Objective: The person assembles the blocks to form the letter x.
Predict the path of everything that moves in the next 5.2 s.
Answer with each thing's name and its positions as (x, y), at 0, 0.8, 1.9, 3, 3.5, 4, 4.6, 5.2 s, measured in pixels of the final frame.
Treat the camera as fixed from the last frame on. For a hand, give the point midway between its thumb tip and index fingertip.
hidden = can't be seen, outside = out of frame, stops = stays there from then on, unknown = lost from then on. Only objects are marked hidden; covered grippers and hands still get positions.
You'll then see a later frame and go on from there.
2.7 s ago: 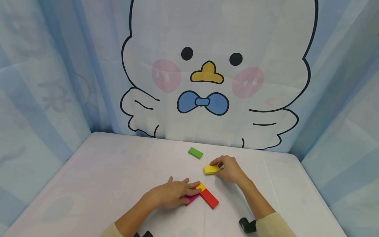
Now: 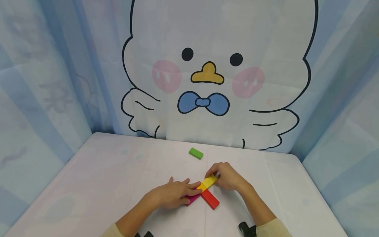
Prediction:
right hand: (211, 178) (212, 178) (213, 178) (210, 194) stops

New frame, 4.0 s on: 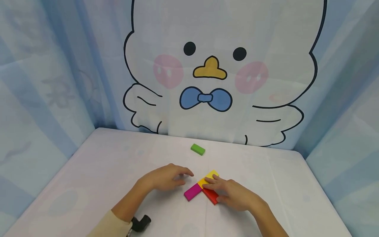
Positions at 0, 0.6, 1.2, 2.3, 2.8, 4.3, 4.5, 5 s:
green rectangular block: (198, 149) (198, 149) (198, 149) (198, 150) (198, 150) (197, 153) (196, 156) (197, 163)
left hand: (191, 179) (191, 167) (191, 154) (197, 147) (199, 148) (197, 152) (196, 154) (197, 161)

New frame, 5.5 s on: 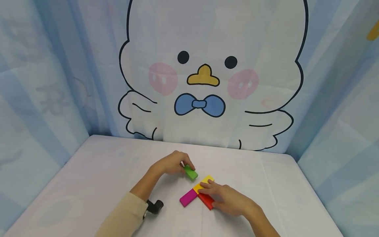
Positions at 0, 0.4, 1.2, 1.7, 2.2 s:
green rectangular block: (191, 172) (190, 176) (189, 178) stops
left hand: (191, 171) (191, 173) (190, 176) (191, 178) (191, 179)

